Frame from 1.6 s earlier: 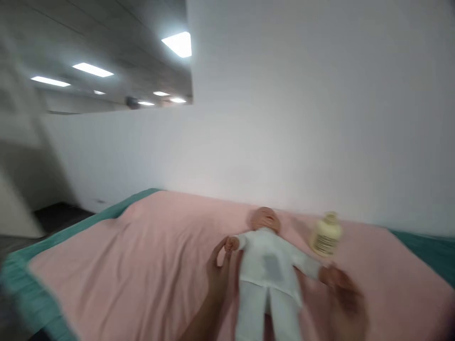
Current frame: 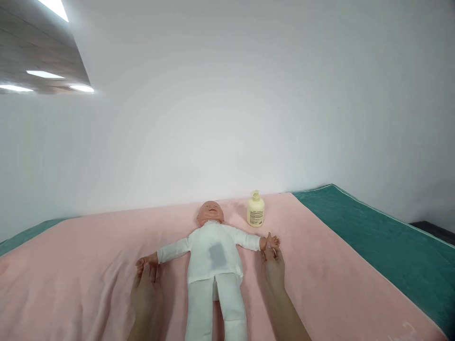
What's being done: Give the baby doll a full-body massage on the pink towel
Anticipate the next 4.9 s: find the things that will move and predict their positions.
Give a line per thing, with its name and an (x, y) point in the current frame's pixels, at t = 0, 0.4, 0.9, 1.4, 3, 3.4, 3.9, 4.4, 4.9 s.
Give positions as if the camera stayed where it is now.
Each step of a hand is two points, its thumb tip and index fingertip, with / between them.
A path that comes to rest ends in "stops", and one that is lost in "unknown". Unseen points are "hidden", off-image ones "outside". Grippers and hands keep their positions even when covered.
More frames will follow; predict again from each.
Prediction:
left hand: (151, 261)/(153, 256) (152, 259)/(153, 255) (200, 272)/(206, 261) (202, 273)/(212, 261) unknown

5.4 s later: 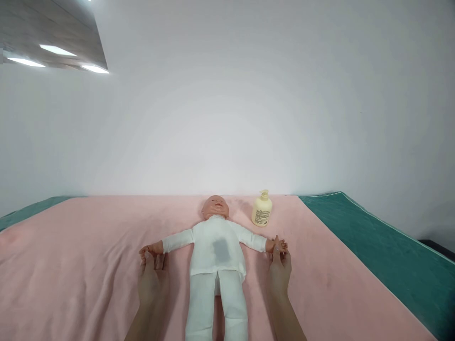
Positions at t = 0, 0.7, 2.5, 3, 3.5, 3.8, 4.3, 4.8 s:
left hand: (150, 250)/(156, 245) (207, 268)/(213, 256) unknown
right hand: (276, 243)/(276, 240) (236, 263)/(232, 251) (273, 242)/(277, 238) (248, 251)/(252, 235) (235, 260)/(220, 253) (234, 261)/(218, 255) (254, 243)/(261, 230) (272, 240)/(276, 234)

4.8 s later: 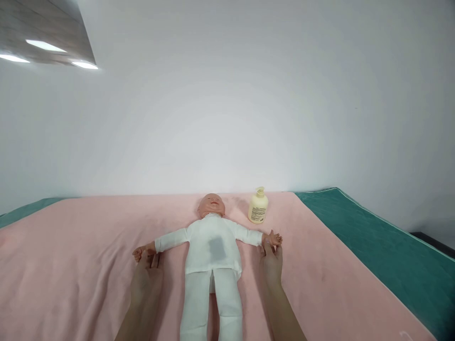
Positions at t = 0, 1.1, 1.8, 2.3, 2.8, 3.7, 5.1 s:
left hand: (147, 248)/(151, 246) (200, 262)/(210, 250) (193, 254)/(191, 241) (149, 246)/(156, 245) (153, 248)/(154, 239) (202, 265)/(209, 251) (192, 204)/(195, 214)
right hand: (268, 236)/(271, 230) (227, 257)/(220, 248) (237, 249)/(239, 234) (268, 236)/(270, 231) (264, 236)/(270, 229) (229, 259)/(219, 250) (234, 200)/(233, 200)

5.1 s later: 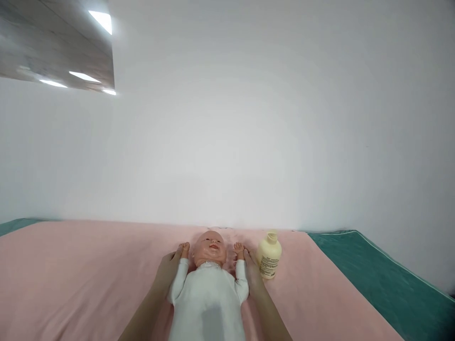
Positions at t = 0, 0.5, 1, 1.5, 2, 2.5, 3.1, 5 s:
baby doll in white outfit: (208, 316) (208, 318) (208, 319) (209, 339) outside outside (209, 296) outside
left hand: (186, 245)/(187, 259) (188, 249)/(188, 257) (185, 253)/(185, 255) (173, 287)/(161, 266) unknown
right hand: (237, 242)/(235, 240) (242, 248)/(234, 252) unknown

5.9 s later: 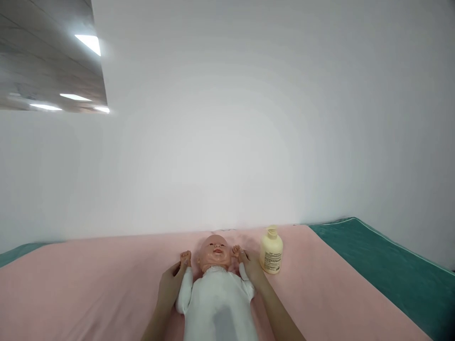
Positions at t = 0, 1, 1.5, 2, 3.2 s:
baby doll in white outfit: (219, 318) (221, 337) (219, 333) outside (221, 317)
left hand: (190, 257)/(191, 263) (185, 297)/(170, 282) outside/(169, 340) (163, 336)/(151, 318) (193, 254)/(191, 255)
right hand: (240, 245)/(234, 252) (257, 298)/(257, 276) outside/(263, 333) (278, 324)/(268, 305) (241, 257)/(239, 250)

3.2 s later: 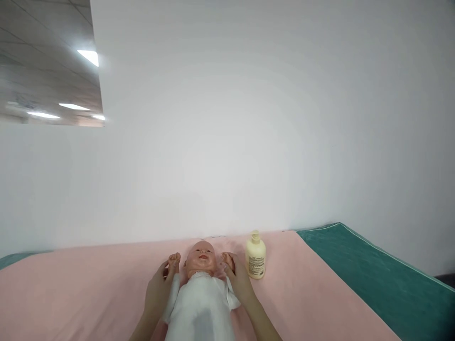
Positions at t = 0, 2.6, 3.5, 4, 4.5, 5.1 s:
baby doll in white outfit: (201, 320) (197, 334) (198, 334) (198, 335) stops
left hand: (177, 258)/(177, 261) (111, 323)/(118, 310) (108, 329)/(119, 306) (107, 322)/(120, 310) (108, 329)/(117, 308) (101, 319)/(114, 310)
right hand: (224, 261)/(223, 255) (271, 291)/(271, 285) (270, 293)/(271, 289) (274, 288)/(273, 297) (271, 293)/(271, 286) (277, 285)/(273, 296)

